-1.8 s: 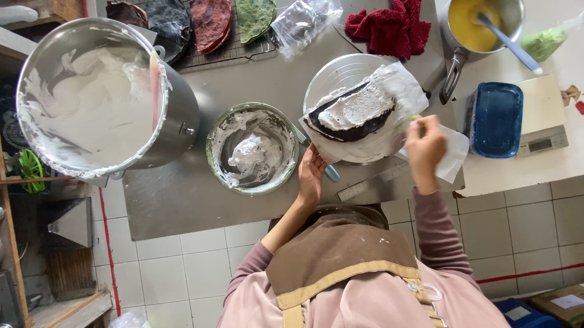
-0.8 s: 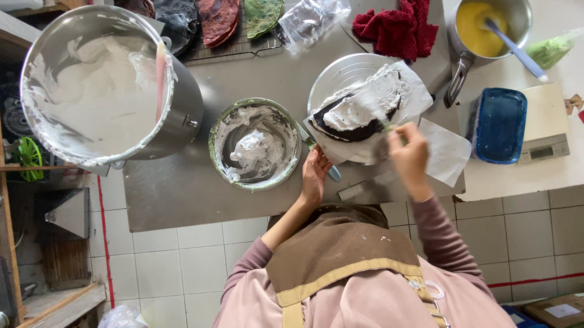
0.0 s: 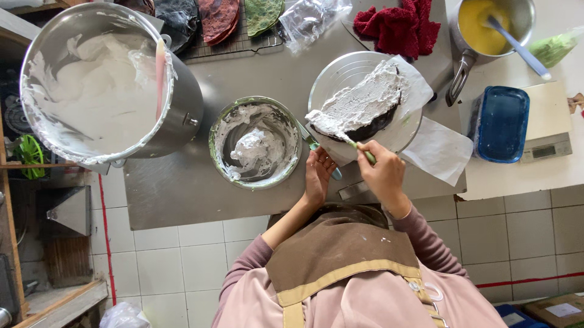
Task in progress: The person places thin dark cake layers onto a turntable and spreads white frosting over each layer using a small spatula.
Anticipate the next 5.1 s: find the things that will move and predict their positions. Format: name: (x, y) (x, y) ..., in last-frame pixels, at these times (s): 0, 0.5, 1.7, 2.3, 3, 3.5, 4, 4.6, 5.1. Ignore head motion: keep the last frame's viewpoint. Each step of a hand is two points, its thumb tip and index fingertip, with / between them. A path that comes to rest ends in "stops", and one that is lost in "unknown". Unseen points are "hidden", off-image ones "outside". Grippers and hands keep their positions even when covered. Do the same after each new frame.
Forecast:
small green-handled spatula: (349, 141) (379, 123) (382, 136) (374, 143) (369, 139) (383, 141) (406, 138) (413, 138) (363, 142)
white parchment cake liner: (416, 87) (416, 87) (417, 97) (419, 103) (419, 101) (419, 92) (420, 98) (419, 100) (417, 94)
left hand: (311, 152)/(329, 143) (310, 151)/(329, 142) (306, 152)/(312, 134) (305, 149)/(328, 140) (307, 150)/(329, 142) (311, 150)/(333, 144) (306, 149)/(327, 140) (308, 149)/(330, 145) (306, 150)/(326, 143)
right hand: (363, 149)/(364, 149) (390, 141)/(390, 144) (393, 154)/(392, 155) (391, 158)/(392, 159) (375, 156)/(375, 157) (387, 154)/(388, 157) (410, 149)/(410, 157) (422, 139)/(421, 145) (378, 148)/(380, 151)

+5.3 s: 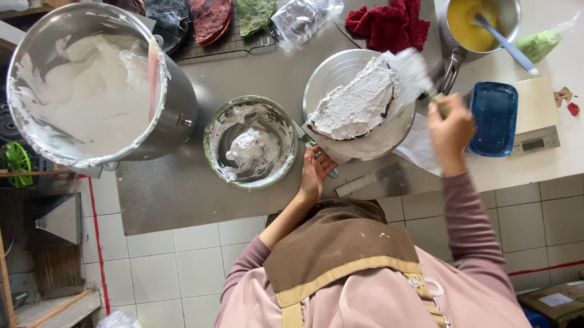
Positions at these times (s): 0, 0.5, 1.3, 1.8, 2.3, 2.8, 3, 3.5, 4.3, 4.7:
small green-handled spatula: (425, 86) (400, 40) (375, 59) (344, 82) (295, 131) (332, 75) (355, 66) (354, 64) (351, 57) (367, 39)
frosted dark half-round layer cake: (356, 101) (333, 117) (302, 125) (301, 129) (283, 127) stops
white parchment cake liner: (406, 84) (403, 84) (398, 86) (340, 151) (347, 154) stops
left hand: (306, 148)/(325, 144) (309, 148)/(328, 141) (309, 146)/(328, 137) (312, 148)/(328, 137) (334, 156)/(331, 140) (338, 159)/(339, 149) (337, 161)/(337, 149) (342, 164)/(345, 157) stops
right hand: (433, 102)/(436, 103) (442, 23)/(430, 29) (401, 38)/(390, 47) (370, 62)/(352, 73) (317, 113)/(309, 113) (361, 61)/(348, 64) (383, 45)/(378, 52) (376, 44)/(380, 51) (376, 40)/(366, 48) (395, 22)/(393, 23)

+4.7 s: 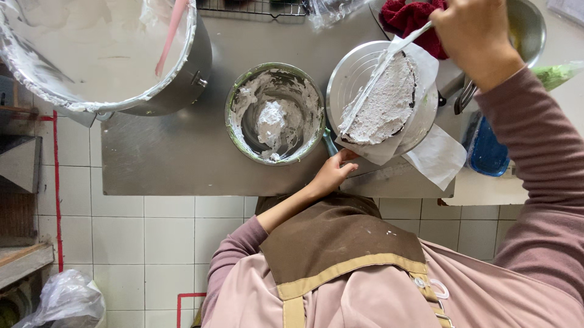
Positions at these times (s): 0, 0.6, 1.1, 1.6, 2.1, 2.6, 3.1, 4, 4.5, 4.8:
small green-handled spatula: (412, 36) (376, 76) (344, 102) (359, 93) (376, 82) (394, 71) (403, 69) (413, 79) (409, 95) (400, 103)
frosted dark half-round layer cake: (381, 101) (374, 104) (368, 111) (399, 89) (364, 105) (365, 98) (367, 95) (375, 95) (380, 92) (381, 90)
white parchment cake liner: (378, 153) (361, 149) (357, 149) (347, 140) (338, 126) (333, 117) (330, 95) (355, 59) (348, 137) (344, 136)
left hand: (355, 165)/(358, 154) (344, 156)/(343, 141) (335, 150)/(330, 129) (328, 143)/(333, 126) (321, 139)/(334, 128) (317, 136)/(335, 131) (316, 139)/(334, 134) (321, 140)/(335, 133) (316, 138)/(329, 130) (319, 141)/(334, 134)
right hand: (447, 24)/(444, 25) (411, 60)/(402, 69) (368, 97)/(368, 99) (354, 102)/(356, 97) (364, 89)/(369, 94) (379, 93)/(378, 96) (387, 89)/(385, 92) (400, 100)/(398, 104) (399, 114)/(401, 120) (391, 117)/(397, 123)

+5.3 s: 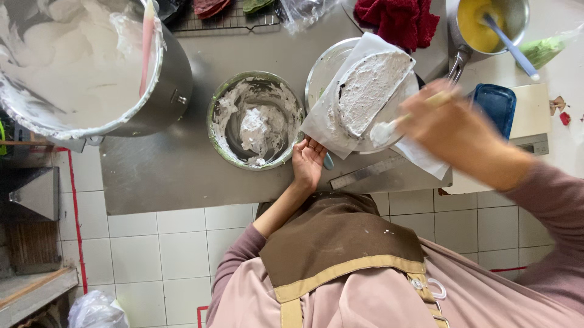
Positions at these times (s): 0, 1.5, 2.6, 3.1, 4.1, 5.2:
small green-handled spatula: (398, 122) (393, 99) (379, 103) (409, 99) (398, 124) (384, 119)
white parchment cake liner: (324, 125) (325, 112) stops
right hand: (421, 116)/(421, 118) (402, 111)/(402, 108) (390, 117)/(391, 113) (413, 115)/(413, 111) (415, 137)/(416, 134) (401, 134)/(400, 128)

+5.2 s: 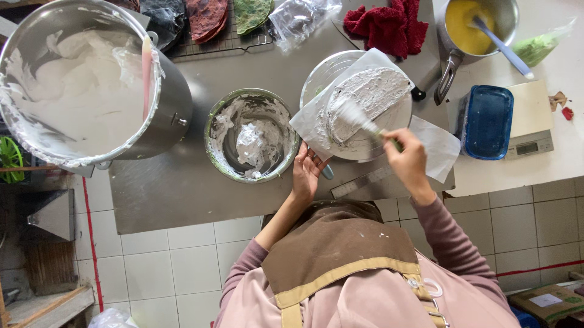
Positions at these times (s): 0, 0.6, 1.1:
small green-handled spatula: (370, 128) (377, 138) (401, 125)
right hand: (387, 142)/(386, 136) (398, 146)/(398, 146) (417, 141)/(419, 139)

